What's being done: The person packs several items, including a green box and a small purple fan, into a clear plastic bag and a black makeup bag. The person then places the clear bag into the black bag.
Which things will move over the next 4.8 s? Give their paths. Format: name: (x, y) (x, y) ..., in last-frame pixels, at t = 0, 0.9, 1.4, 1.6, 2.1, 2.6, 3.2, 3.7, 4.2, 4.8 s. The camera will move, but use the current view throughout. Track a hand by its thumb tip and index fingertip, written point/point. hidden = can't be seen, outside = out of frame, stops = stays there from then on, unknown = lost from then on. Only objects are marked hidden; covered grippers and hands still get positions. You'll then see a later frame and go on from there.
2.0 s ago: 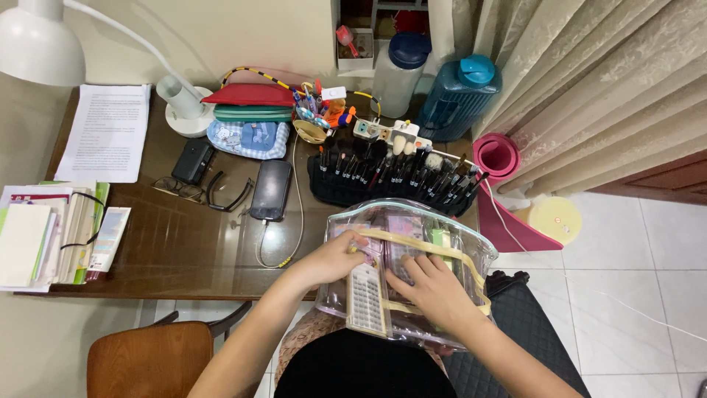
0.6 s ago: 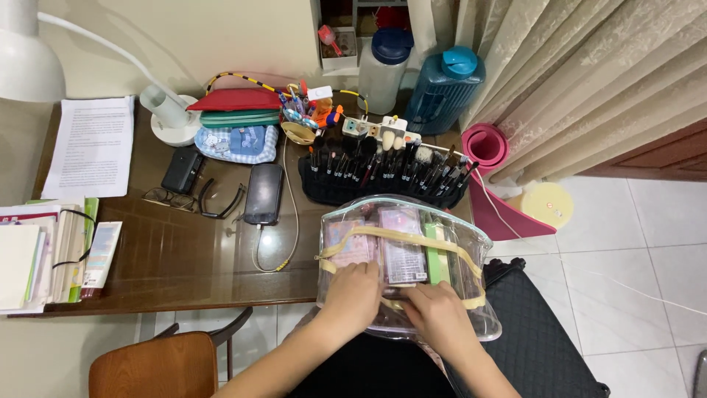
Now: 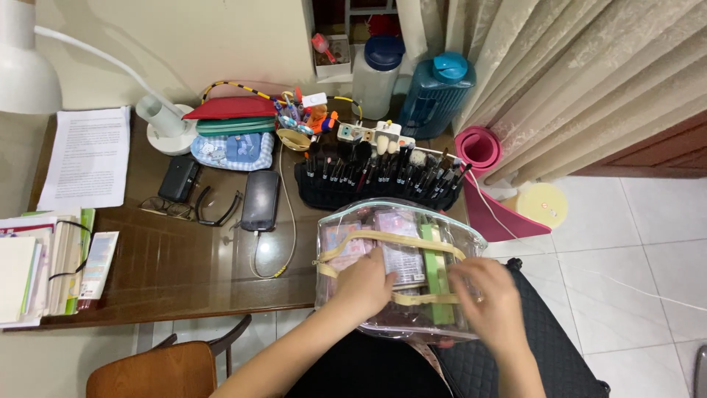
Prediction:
left hand: (394, 275)/(378, 262) (377, 245)/(376, 236) (381, 273)/(383, 256) (386, 264)/(385, 251) (389, 268)/(392, 264) (393, 286)/(384, 281) (370, 275)/(361, 274) (312, 268)/(310, 263) (315, 271)/(316, 272) (335, 273)/(329, 272)
right hand: (449, 283)/(450, 274) (477, 267)/(483, 259) (423, 318)/(430, 296) (402, 309)/(408, 287) (419, 295)/(418, 287) (505, 258)/(504, 248) (475, 267)/(471, 260) (474, 278)/(476, 269) (490, 259)/(486, 254) (339, 286)/(338, 268)

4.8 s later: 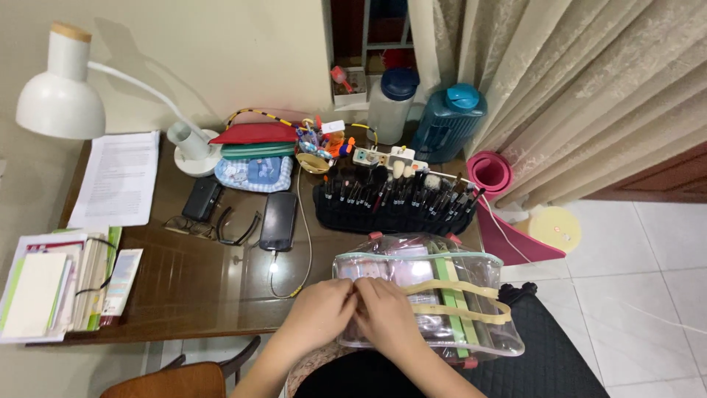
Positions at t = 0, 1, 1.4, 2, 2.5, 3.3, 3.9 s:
clear plastic bag with yellow zipper and pink handles: (425, 298) (412, 295) (417, 295) (409, 296) (434, 298) (348, 321) (368, 298)
left hand: (354, 299)/(348, 297) (346, 301)/(345, 294) (345, 297)/(343, 289) (379, 228)/(376, 237) (450, 392)/(463, 322) (391, 363)/(398, 345) (388, 325)/(401, 302)
right hand: (358, 311)/(358, 293) (495, 288)/(499, 280) (504, 286)/(506, 279) (481, 374)/(453, 367) (534, 396)/(487, 318) (402, 352)/(415, 304) (398, 293)/(392, 272)

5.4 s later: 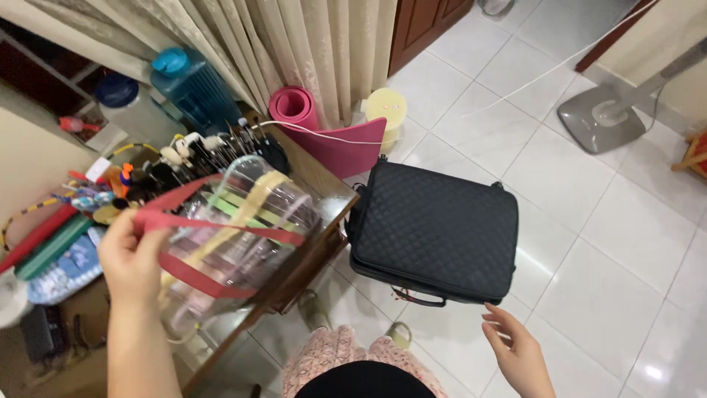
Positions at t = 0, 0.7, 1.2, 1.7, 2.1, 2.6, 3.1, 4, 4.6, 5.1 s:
clear plastic bag with yellow zipper and pink handles: (232, 238) (219, 236) (225, 239) (225, 239) (222, 251) (233, 237) (279, 256) (257, 245) (261, 256) (259, 259)
left hand: (165, 227)/(164, 221) (234, 296)/(220, 293) (175, 220)/(147, 207) (136, 291)/(130, 312) (167, 305)/(156, 314) (150, 258)/(161, 264) (195, 265)/(205, 265) (249, 259)/(222, 238) (189, 300)/(182, 296) (167, 354)/(164, 332)
right hand: (486, 326)/(487, 308) (493, 307)/(491, 292) (449, 282)/(447, 268) (378, 255)/(374, 239) (287, 216)/(294, 184) (281, 157)/(299, 167) (278, 159)/(299, 166) (278, 199)/(278, 165) (317, 180)/(314, 183) (318, 210)/(318, 197)

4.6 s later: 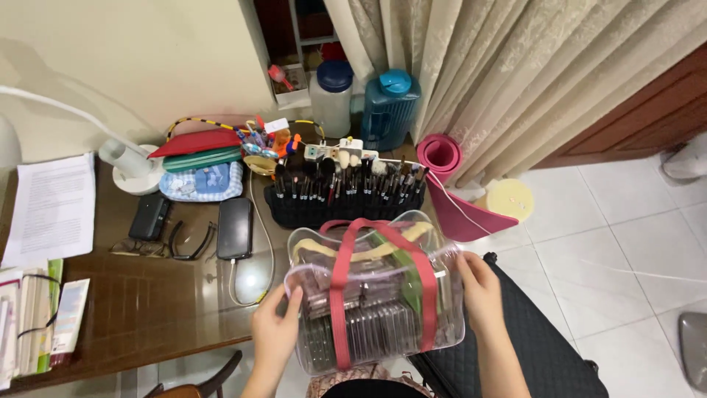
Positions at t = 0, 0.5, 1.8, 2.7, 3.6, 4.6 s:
clear plastic bag with yellow zipper and pink handles: (373, 293) (363, 288) (355, 281) (357, 289) (365, 311) (386, 286)
left hand: (299, 291)/(292, 280) (253, 320)/(261, 299) (325, 298)/(308, 272) (313, 339)/(281, 305) (288, 290)/(280, 309) (317, 265)/(310, 271)
right hand: (459, 259)/(451, 256) (445, 287)/(450, 274) (393, 277)/(406, 248) (429, 311)/(442, 281) (440, 275)/(441, 269) (468, 282)/(469, 293)

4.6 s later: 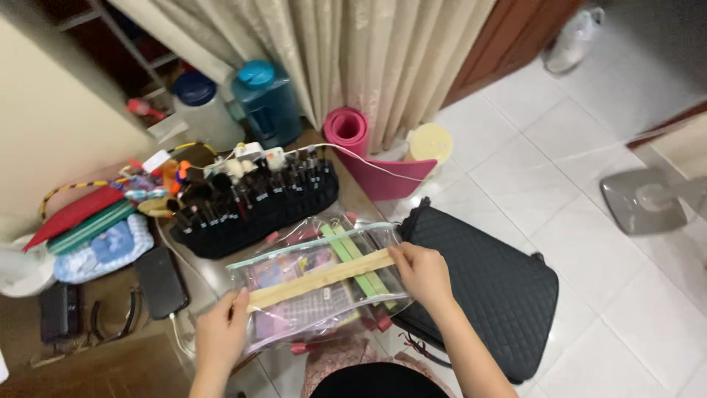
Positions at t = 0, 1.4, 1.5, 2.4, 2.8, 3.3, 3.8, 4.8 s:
clear plastic bag with yellow zipper and pink handles: (320, 283) (486, 302) (488, 303) (473, 317) (476, 321) (478, 321) (440, 307) (279, 306)
left hand: (245, 293)/(243, 300) (453, 259)/(433, 266) (453, 262)/(431, 267) (429, 293)/(415, 295) (430, 298)/(416, 299) (430, 297)/(416, 299) (360, 317)/(356, 319) (188, 343)/(182, 354)
right hand: (391, 248)/(397, 256) (557, 326)/(552, 334) (556, 326)/(552, 335) (549, 344)/(548, 351) (550, 349)/(549, 354) (550, 350)/(548, 355) (537, 306)/(534, 313) (402, 266)/(393, 267)

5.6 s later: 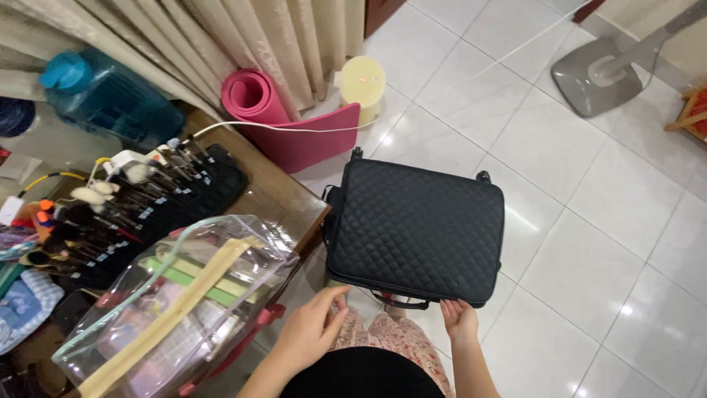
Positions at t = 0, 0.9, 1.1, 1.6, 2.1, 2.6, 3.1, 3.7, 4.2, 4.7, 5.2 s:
black quilted makeup case: (418, 232) (422, 223) (421, 218) (427, 220) (421, 218) (420, 214) (413, 213) stops
left hand: (344, 314)/(345, 290) (359, 296)/(357, 288) (355, 299)/(352, 293) (359, 257)/(344, 248) (367, 253)/(359, 245) (443, 280)/(438, 269) (399, 289)/(388, 269) (426, 287)/(418, 251) stops
right hand: (461, 300)/(454, 294) (555, 136)/(540, 139) (553, 132)/(540, 128) (520, 229)/(513, 217) (490, 283)/(476, 278) (436, 263)/(421, 248) (433, 270)/(424, 251) (438, 260)/(440, 227) stops

